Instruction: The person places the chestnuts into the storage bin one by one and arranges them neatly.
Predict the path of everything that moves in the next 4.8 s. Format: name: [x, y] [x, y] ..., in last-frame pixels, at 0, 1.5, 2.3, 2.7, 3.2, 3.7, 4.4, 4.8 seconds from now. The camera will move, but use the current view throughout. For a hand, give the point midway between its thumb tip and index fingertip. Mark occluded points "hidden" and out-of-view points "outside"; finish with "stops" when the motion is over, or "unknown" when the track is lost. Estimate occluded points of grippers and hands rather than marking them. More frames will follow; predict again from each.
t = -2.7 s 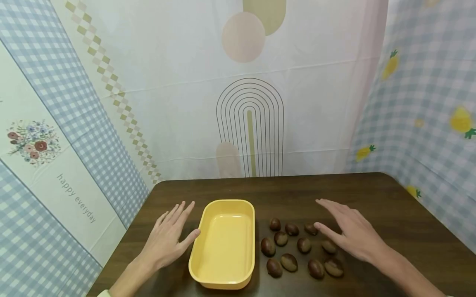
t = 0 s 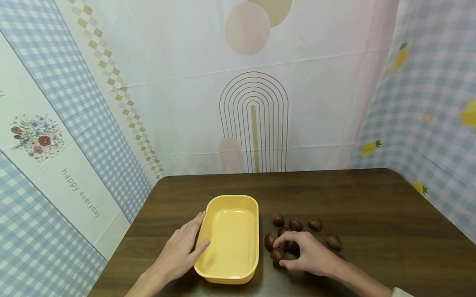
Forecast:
dark brown chestnut: [277, 256] [245, 227] [218, 245] [214, 259] [214, 266] stops
right hand: [278, 255] [246, 228] [221, 245] [217, 257] [212, 261] [232, 230] [281, 214] [288, 222]

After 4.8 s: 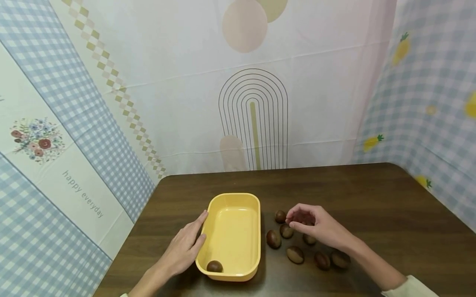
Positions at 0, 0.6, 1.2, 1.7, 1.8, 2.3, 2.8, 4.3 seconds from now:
dark brown chestnut: [274, 239] [274, 239] [273, 239] [274, 239] [274, 239] [275, 235] [277, 224] [228, 227]
right hand: [289, 221] [279, 231] [273, 235] [272, 239] [272, 240] [273, 235] [276, 224] [227, 228]

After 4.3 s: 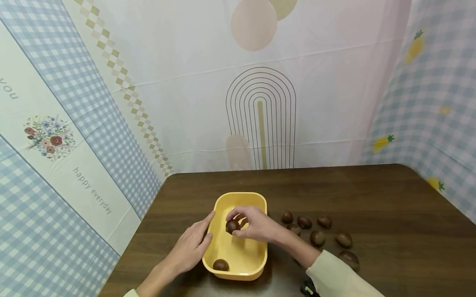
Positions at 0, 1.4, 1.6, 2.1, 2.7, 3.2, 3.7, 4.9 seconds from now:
dark brown chestnut: [233, 227] [219, 253] stops
right hand: [232, 228] [223, 236] [229, 230] [265, 210] [292, 226] [306, 243] [299, 253] [298, 245]

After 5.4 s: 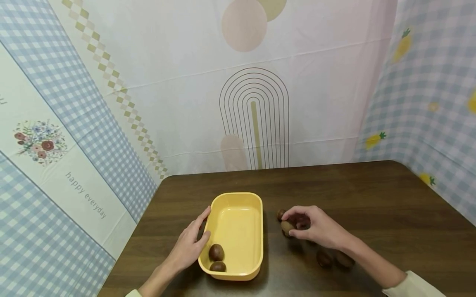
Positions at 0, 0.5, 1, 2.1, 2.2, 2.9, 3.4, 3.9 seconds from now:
brown chestnut with tan base: [288, 229] [263, 216] [234, 219] [219, 238] stops
right hand: [286, 227] [262, 217] [233, 220] [218, 236] [218, 233] [246, 207] [275, 202] [281, 211]

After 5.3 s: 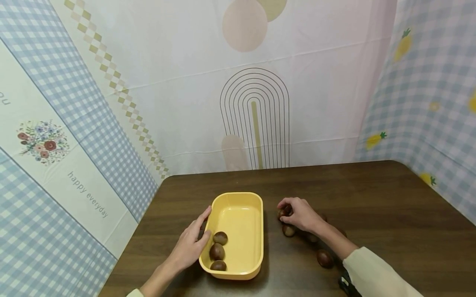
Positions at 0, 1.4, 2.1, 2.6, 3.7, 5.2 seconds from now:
small dark brown chestnut: [283, 214] [283, 210] [280, 201] [271, 198] [238, 210] [222, 225]
right hand: [280, 214] [281, 208] [278, 201] [270, 198] [237, 210] [221, 224]

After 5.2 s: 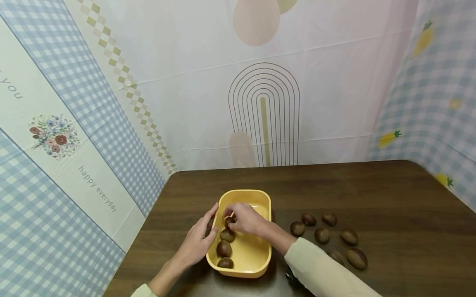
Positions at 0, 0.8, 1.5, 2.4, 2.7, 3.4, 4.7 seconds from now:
brown chestnut with tan base: [297, 228] [297, 228] [297, 228] [297, 228] [297, 231] [297, 233] [285, 208]
right hand: [229, 221] [243, 196] [279, 199] [295, 224] [294, 228] [294, 232] [283, 208]

